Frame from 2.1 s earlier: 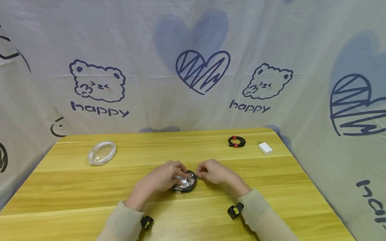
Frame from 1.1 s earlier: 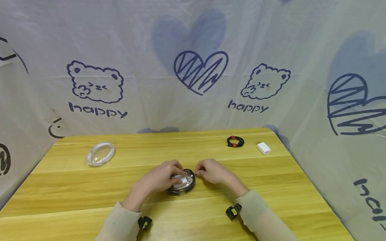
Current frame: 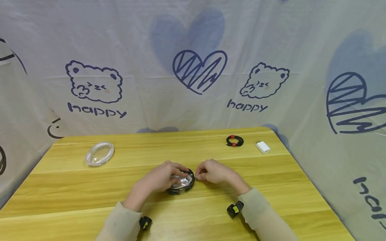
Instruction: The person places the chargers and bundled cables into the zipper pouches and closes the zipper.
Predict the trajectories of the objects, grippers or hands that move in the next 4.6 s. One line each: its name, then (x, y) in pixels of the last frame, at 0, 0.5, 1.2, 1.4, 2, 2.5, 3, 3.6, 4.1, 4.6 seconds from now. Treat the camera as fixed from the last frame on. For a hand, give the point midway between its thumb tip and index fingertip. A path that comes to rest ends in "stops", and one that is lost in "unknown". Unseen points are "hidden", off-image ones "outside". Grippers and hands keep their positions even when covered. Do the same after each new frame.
left hand: (184, 175) (184, 176) (186, 179) (186, 179) (186, 179) (185, 179) (185, 179) (186, 178) (178, 174) (176, 177)
right hand: (196, 175) (196, 171) (196, 171) (196, 172) (196, 176) (196, 180) (195, 181) (195, 177) (191, 174) (184, 176)

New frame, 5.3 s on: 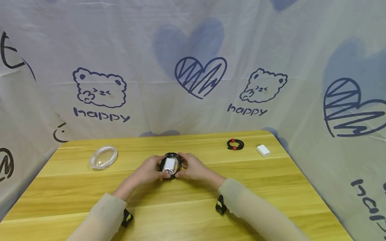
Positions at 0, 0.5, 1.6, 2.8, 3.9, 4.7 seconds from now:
black-rimmed clear zipper pouch: (171, 165) (164, 152) stops
white-rimmed clear zipper pouch: (104, 157) (104, 157) (104, 157) (104, 157) (124, 166) (152, 179)
left hand: (169, 164) (162, 151) (149, 146) (99, 150) (120, 162) (149, 175)
right hand: (177, 161) (169, 149) (166, 141) (122, 152) (133, 160) (160, 172)

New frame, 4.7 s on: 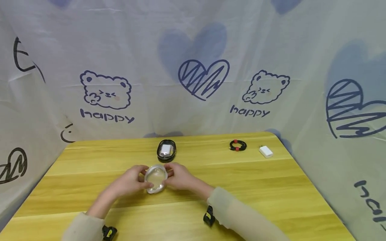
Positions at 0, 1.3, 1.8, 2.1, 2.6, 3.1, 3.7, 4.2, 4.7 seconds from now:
white-rimmed clear zipper pouch: (156, 179) (186, 180) stops
left hand: (153, 175) (188, 176) (188, 175) (187, 174) (188, 173) stops
right hand: (163, 172) (193, 174) (193, 171) (196, 168) (212, 149) (233, 137) (235, 141) (232, 143) (229, 147)

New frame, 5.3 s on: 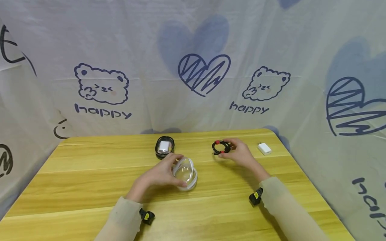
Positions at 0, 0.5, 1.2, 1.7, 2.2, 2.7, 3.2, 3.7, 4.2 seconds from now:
coiled black cable with red ties: (221, 147) (208, 160) (190, 172) (187, 176) stops
right hand: (218, 146) (206, 158) (190, 166) (189, 167) (190, 173) (192, 168) (211, 149) (240, 138) (258, 139)

